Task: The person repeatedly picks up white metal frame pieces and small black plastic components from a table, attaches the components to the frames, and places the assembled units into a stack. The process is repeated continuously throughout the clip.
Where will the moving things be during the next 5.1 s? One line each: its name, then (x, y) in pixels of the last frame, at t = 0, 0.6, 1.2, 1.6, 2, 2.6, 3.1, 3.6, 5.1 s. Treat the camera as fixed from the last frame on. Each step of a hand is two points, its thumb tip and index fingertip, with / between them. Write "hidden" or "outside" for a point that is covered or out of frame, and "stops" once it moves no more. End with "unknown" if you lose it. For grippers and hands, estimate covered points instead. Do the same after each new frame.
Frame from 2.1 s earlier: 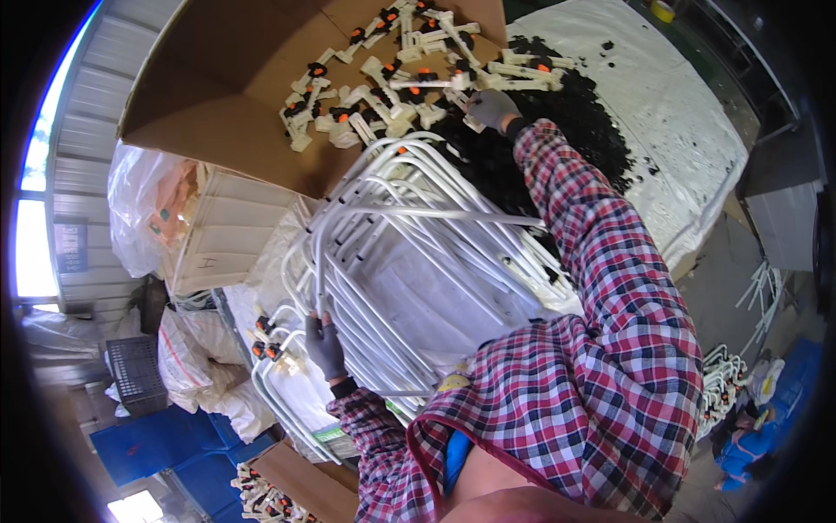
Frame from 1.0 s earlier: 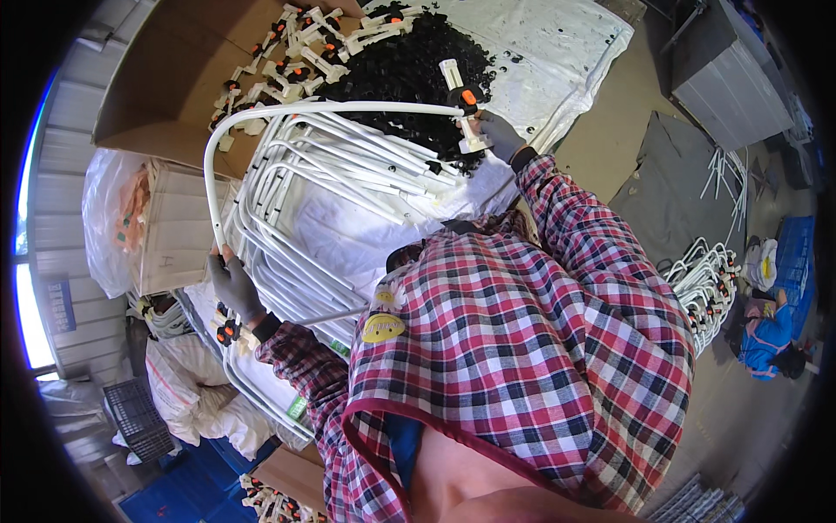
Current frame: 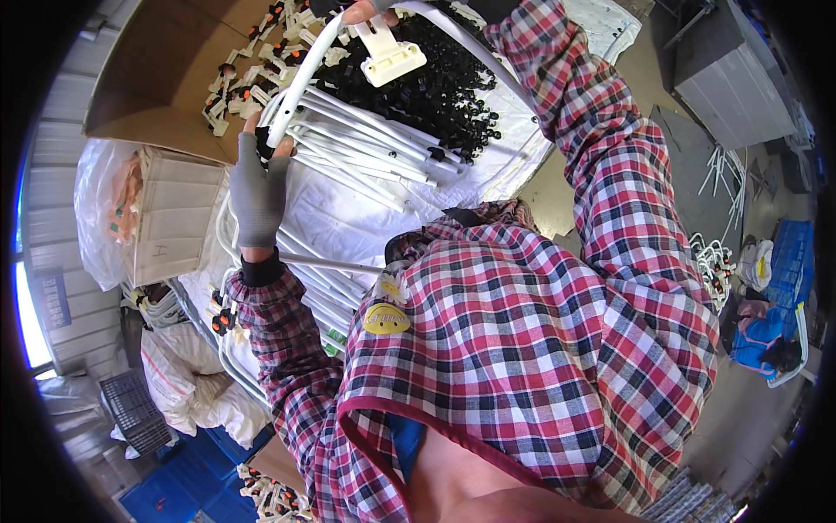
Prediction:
white U-shaped metal tube: (283, 118) (234, 167) (215, 228) (217, 208) (213, 214) (98, 404) (262, 187) (316, 96) (276, 163)
cream and black joint with orange button: (372, 26) (227, 197) (214, 255) (209, 241) (206, 248) (204, 292) (244, 197) (285, 127) (266, 158)
small black plastic collar: hidden hidden (457, 98) (477, 98) (482, 96) (486, 134) (299, 150) (301, 113) hidden
left hand: (288, 140)/(260, 118) (244, 197)/(237, 185) (226, 245)/(217, 239) (224, 234)/(211, 220) (219, 240)/(209, 227) (228, 279)/(222, 264) (278, 212)/(287, 141) (299, 152)/(291, 102) (297, 161)/(304, 123)
right hand: (348, 20)/(350, 13) (457, 43)/(457, 33) (453, 105)/(453, 98) (475, 103)/(469, 93) (482, 101)/(476, 90) (487, 150)/(483, 145) (318, 140)/(312, 115) (507, 56)/(511, 56) (313, 122)/(318, 99)

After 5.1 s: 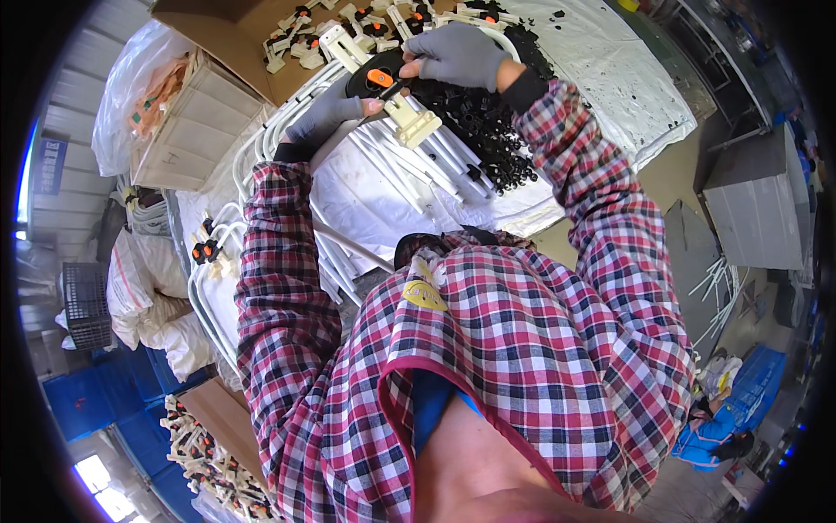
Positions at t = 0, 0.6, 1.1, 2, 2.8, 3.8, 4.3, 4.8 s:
white U-shaped metal tube: (396, 86) (366, 114) (173, 295) (231, 281) (208, 259) stops
cream and black joint with orange button: (379, 78) (376, 89) (170, 308) (217, 291) (206, 273) stops
white U-shaped metal tube: hidden hidden hidden (301, 110) (308, 105) (290, 118) (217, 220) (209, 129)
left hand: (383, 102)/(391, 74) (343, 209)/(312, 185) (294, 215)/(276, 210) (292, 304)/(284, 300) (315, 266)/(298, 262) (287, 127)/(287, 143) (231, 221)/(235, 234) (254, 176)/(243, 199)
right hand: (403, 77)/(411, 60) (554, 155)/(559, 163) (334, 241)/(348, 231) (470, 181)/(471, 178) (451, 143)/(460, 138) (517, 116)/(517, 119) (496, 111)/(502, 108) (497, 98)/(503, 92)

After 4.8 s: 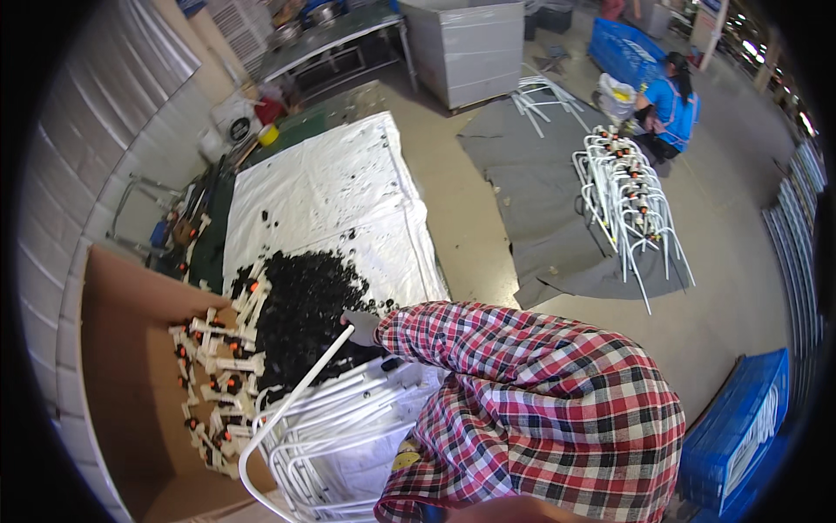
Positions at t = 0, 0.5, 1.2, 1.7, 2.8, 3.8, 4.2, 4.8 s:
white U-shaped metal tube: (281, 513) (293, 481) (316, 522) (303, 457) (321, 479) (306, 506) stops
cream and black joint with orange button: hidden hidden hidden hidden (289, 324) (362, 314) (370, 314) (352, 338)
small black plastic collar: (347, 320) (393, 291) (377, 323) (327, 363) hidden hidden hidden hidden
left hand: outside (325, 500)/(328, 506) outside (313, 471)/(292, 471) (313, 489)/(312, 488) (314, 517)/(312, 513) stops
right hand: (348, 334)/(345, 323) (387, 285)/(388, 294) (372, 321)/(370, 330) (328, 376)/(338, 362) (306, 326)/(309, 321) (369, 329)/(370, 322) (378, 329)/(376, 328) (366, 353)/(360, 347)

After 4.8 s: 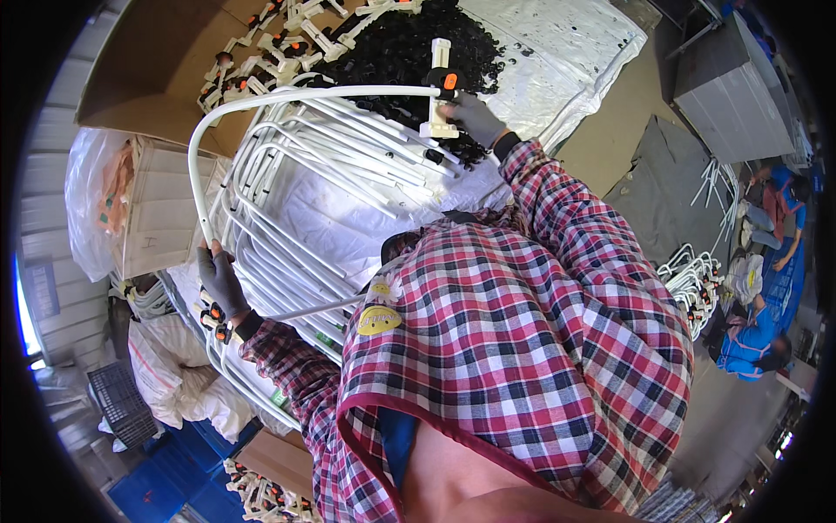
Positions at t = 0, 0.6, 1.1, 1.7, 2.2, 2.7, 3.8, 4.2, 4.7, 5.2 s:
white U-shaped metal tube: (208, 231) (265, 125) (277, 102) (204, 209) (208, 197) (206, 202) (204, 215) (237, 166) (311, 124) (366, 86)
cream and black joint with orange button: (443, 85) (382, 37) (256, 132) (202, 236) (205, 223) (204, 232) (198, 234) (221, 184) (286, 128) (341, 95)
small black plastic collar: hidden hidden hidden (472, 127) (472, 98) (477, 99) (473, 99) (389, 43) (322, 110) (370, 81)
left hand: (213, 241)/(213, 233) (267, 150)/(241, 124) (272, 143)/(262, 122) (214, 230)/(215, 232) (219, 218)/(206, 209) (218, 226)/(203, 211) (214, 234)/(212, 223) (240, 188)/(238, 165) (303, 159)/(306, 132) (346, 134)/(344, 96)
right hand: (441, 108)/(436, 101) (358, 4)/(347, 9) (354, 8)/outside (476, 134)/(477, 125) (463, 107)/(470, 100) (468, 106)/(467, 108) (460, 117)/(469, 109) (373, 71)/(385, 65) (339, 94)/(342, 82) (384, 75)/(358, 60)

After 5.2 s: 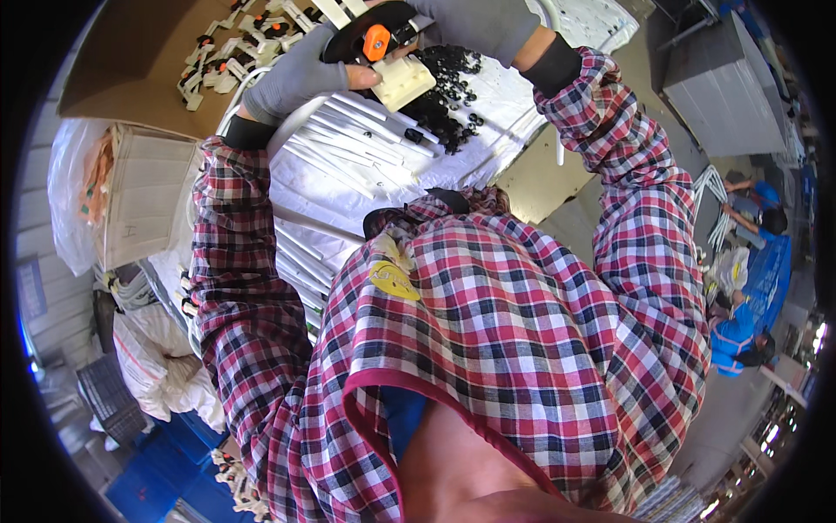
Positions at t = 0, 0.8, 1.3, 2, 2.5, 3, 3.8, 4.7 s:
white U-shaped metal tube: (405, 33) (357, 22) (350, 47) (351, 55) (350, 64) (165, 261) hidden hidden
cream and black joint with orange button: (374, 37) (318, 37) (334, 36) (340, 37) (348, 46) (163, 272) hidden hidden
small black plastic collar: (408, 30) (351, 30) hidden hidden hidden hidden hidden hidden
left hand: (376, 77)/(375, 40) (335, 66)/(339, 28) (319, 59)/(345, 36) (337, 75)/(340, 44) (311, 184)/(291, 158) (297, 251)/(242, 263) (171, 195)/(138, 173) unknown
right hand: (425, 27)/(400, 5) (482, 128)/(478, 121) (379, 28)/(365, 11) (361, 39)/(369, 18) (541, 122)/(545, 114) (367, 247)/(361, 240) (449, 187)/(460, 176) (458, 230)/(465, 223)

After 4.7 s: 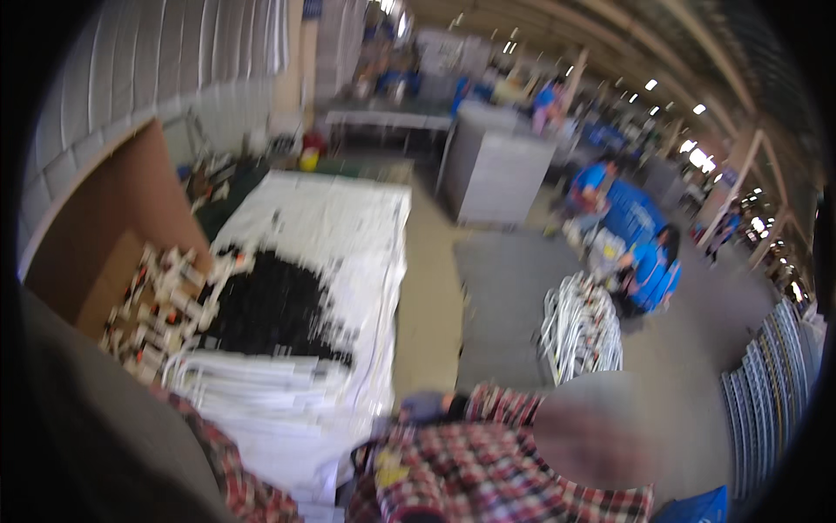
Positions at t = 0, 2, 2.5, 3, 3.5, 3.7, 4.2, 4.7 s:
white U-shaped metal tube: hidden (168, 411) (155, 418) (54, 263) (198, 314) (174, 399) (174, 448) (169, 458)
small black plastic collar: hidden hidden hidden hidden hidden (299, 280) (301, 286) (315, 328)
right hand: (402, 419)/(403, 413) (326, 432)/(314, 423) (303, 428)/(312, 429) (264, 340)/(278, 376) (327, 296)/(332, 307) (298, 284)/(296, 278) (292, 290)/(297, 290) (308, 314)/(308, 326)

